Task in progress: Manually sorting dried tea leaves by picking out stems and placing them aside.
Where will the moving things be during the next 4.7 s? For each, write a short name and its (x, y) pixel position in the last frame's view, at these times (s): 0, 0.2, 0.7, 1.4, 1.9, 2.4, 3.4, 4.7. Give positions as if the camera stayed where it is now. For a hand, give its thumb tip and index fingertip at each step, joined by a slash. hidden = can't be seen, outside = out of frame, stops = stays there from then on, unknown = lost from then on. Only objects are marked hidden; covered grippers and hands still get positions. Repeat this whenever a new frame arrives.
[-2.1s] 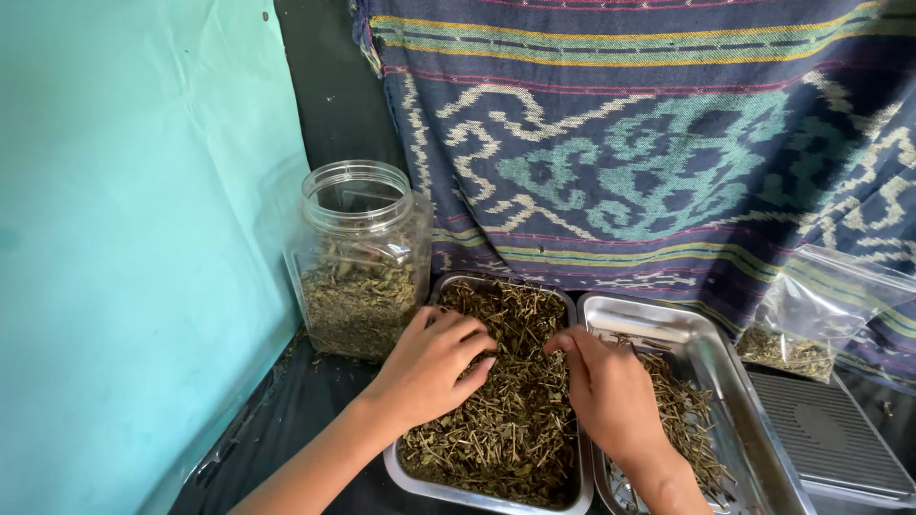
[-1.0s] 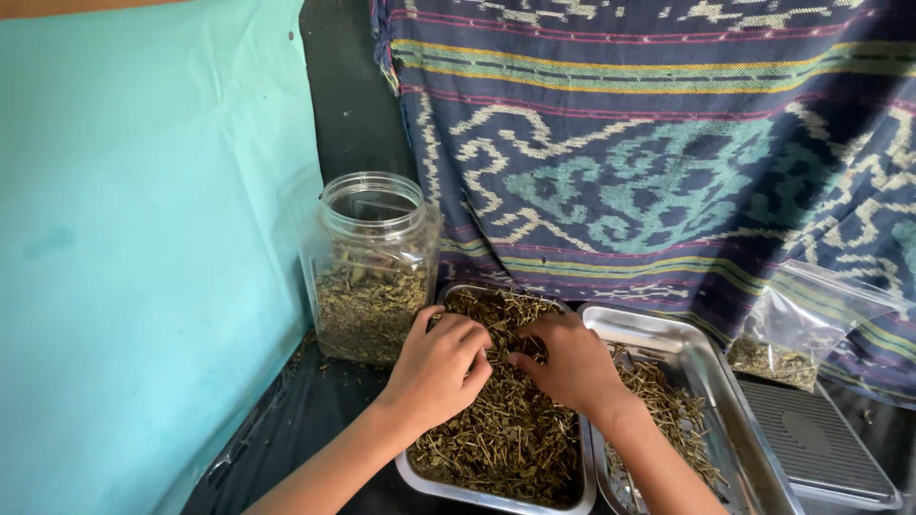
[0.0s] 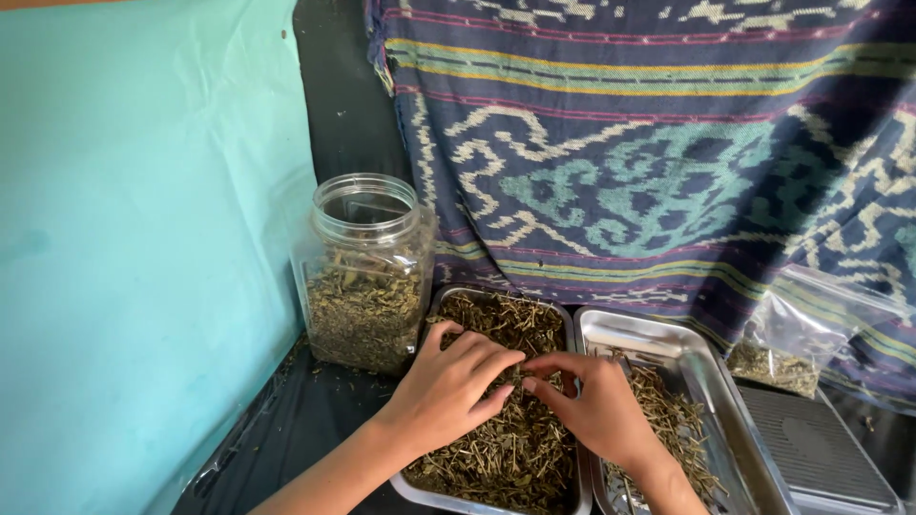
left hand: (511, 388)/(520, 352) (511, 399)/(522, 373) (522, 398)/(520, 377) (506, 376)/(502, 375) (507, 379)/(501, 377) (504, 380)/(502, 377) (507, 382)/(502, 383) (488, 329)/(491, 315)
right hand: (524, 382)/(522, 372) (535, 387)/(526, 372) (528, 392)/(526, 388) (553, 377)/(558, 378) (555, 396)/(548, 387) (556, 387)/(555, 382) (607, 365)/(602, 367) (534, 386)/(530, 386)

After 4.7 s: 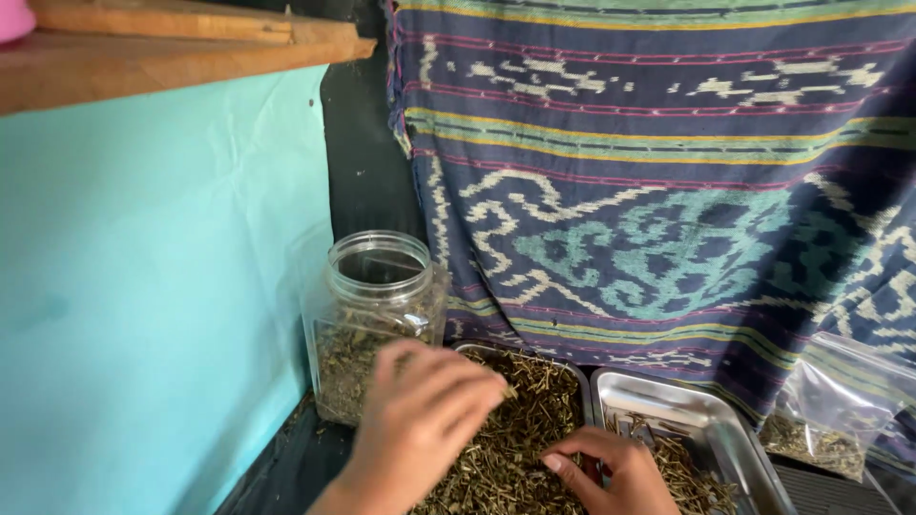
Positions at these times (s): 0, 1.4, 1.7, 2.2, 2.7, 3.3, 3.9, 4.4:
left hand: (498, 401)/(502, 387) (519, 475)/(514, 458) (516, 459)/(510, 457) (515, 471)/(509, 464) (516, 452)/(516, 436) (545, 477)/(537, 450) (505, 410)/(504, 403) (397, 264)/(400, 277)
right hand: (548, 460)/(543, 459) (538, 482)/(535, 469) (538, 472)/(531, 458) (529, 485)/(521, 459) (547, 462)/(539, 447) (540, 469)/(546, 456) (561, 457)/(551, 445) (552, 462)/(546, 452)

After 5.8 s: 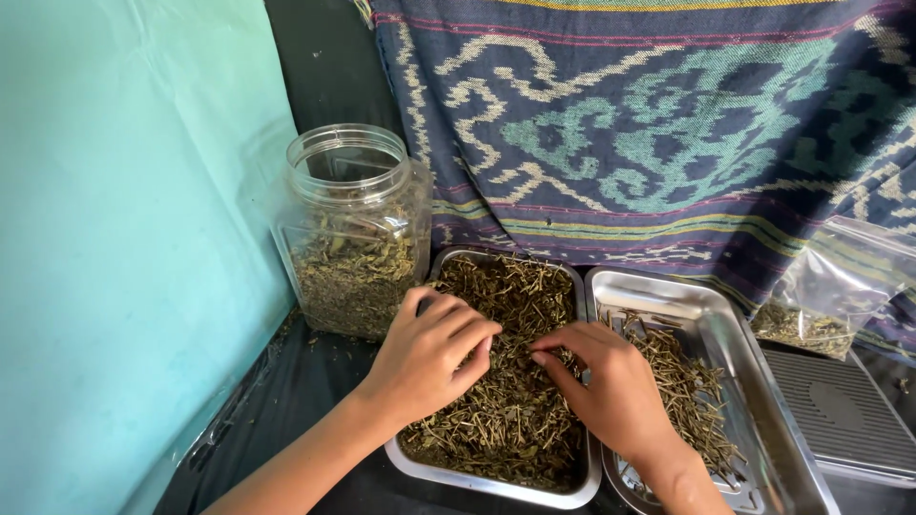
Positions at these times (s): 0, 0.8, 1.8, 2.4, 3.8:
left hand: (492, 341)/(499, 332) (485, 338)/(490, 335) (519, 380)/(525, 355) (396, 195)/(380, 199) (474, 314)/(451, 361)
right hand: (535, 359)/(533, 346) (503, 390)/(500, 377) (521, 378)/(517, 377) (552, 337)/(535, 351) (544, 343)/(552, 339)

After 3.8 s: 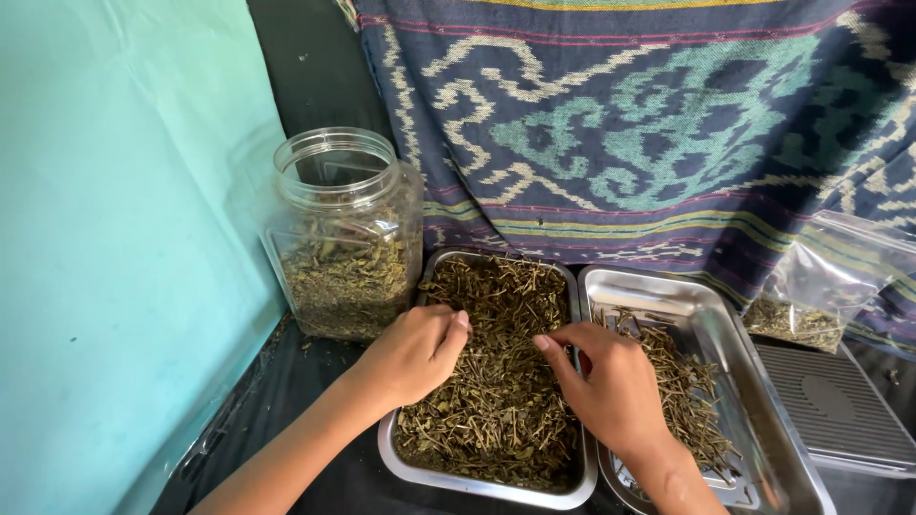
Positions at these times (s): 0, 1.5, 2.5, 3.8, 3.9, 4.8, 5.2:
left hand: (467, 316)/(444, 362) (514, 457)/(531, 335) (555, 435)/(550, 319) (483, 379)/(499, 356) (490, 376)/(497, 354) (491, 338)/(485, 343) (491, 340)/(483, 347)
right hand: (537, 343)/(545, 339) (538, 348)/(542, 341) (563, 330)/(566, 323) (592, 320)/(595, 316) (588, 320)/(591, 316) (613, 400)/(608, 397) (615, 375)/(598, 367)

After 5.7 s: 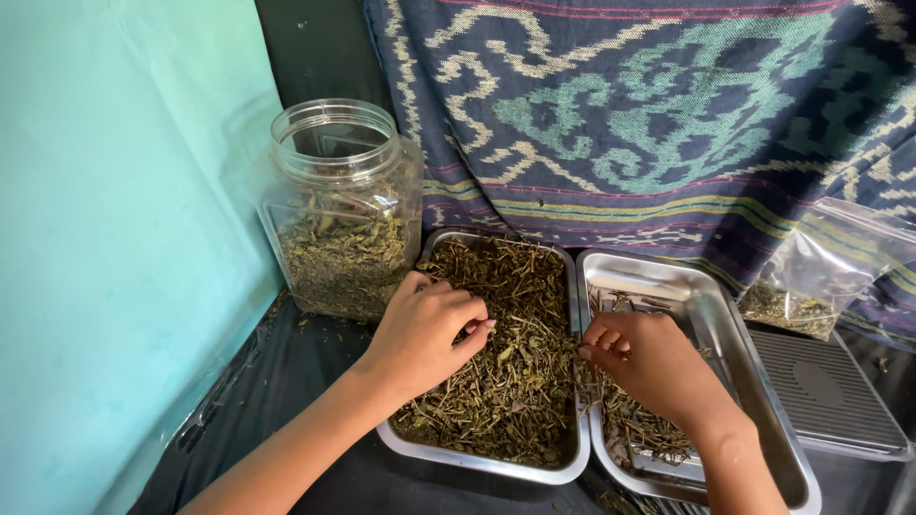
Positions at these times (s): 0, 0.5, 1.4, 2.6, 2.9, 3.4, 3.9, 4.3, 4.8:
thin pale tea stem: hidden hidden hidden hidden hidden (492, 353) (520, 321) hidden hidden
left hand: (491, 322)/(479, 330) (491, 323)/(478, 333) (457, 327)/(420, 360) (481, 307)/(488, 302) (475, 298)/(480, 292) (485, 310)/(490, 303) (501, 323)/(499, 313) (496, 308)/(491, 305) (484, 307)/(484, 306)
right hand: (585, 350)/(584, 356) (592, 421)/(570, 365) (554, 330)/(553, 323) (505, 391)/(508, 381) (489, 392)/(490, 367) (507, 363)/(504, 348) (530, 338)/(529, 294) (610, 304)/(606, 293) (572, 322)/(564, 310)

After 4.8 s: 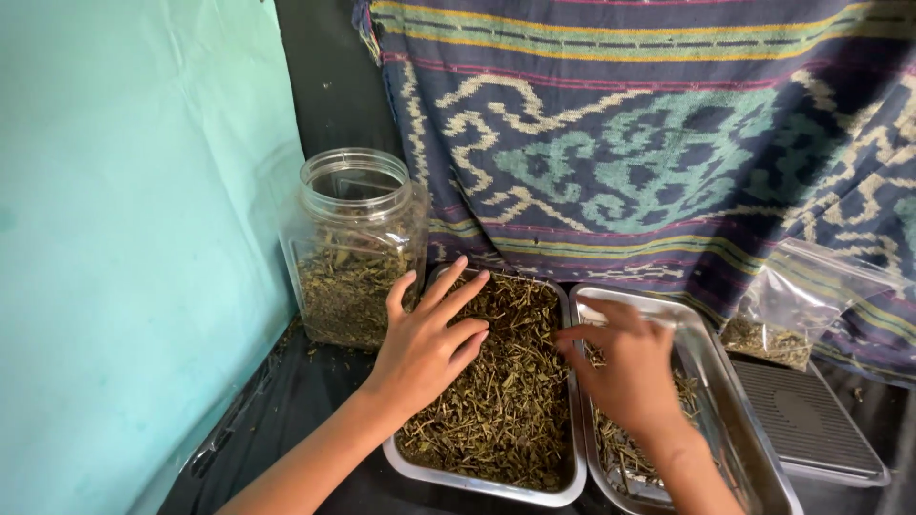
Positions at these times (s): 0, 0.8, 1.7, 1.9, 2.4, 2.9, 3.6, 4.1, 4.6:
yellow-green dried tea leaf: hidden hidden hidden hidden hidden hidden hidden (514, 364) (431, 210)
left hand: (486, 334)/(486, 333) (489, 339)/(488, 341) (489, 338)/(486, 339) (488, 339)/(485, 340) (488, 340)/(484, 342) (491, 341)/(485, 343) (489, 341)/(483, 344) (507, 370)/(501, 362) (419, 218)/(421, 224)
right hand: (566, 349)/(559, 338) (536, 335)/(531, 330) (615, 339)/(612, 338) (530, 362)/(532, 344) (616, 329)/(613, 331) (540, 360)/(536, 360) (522, 385)/(515, 371) (526, 369)/(525, 365) (530, 365)/(528, 362)

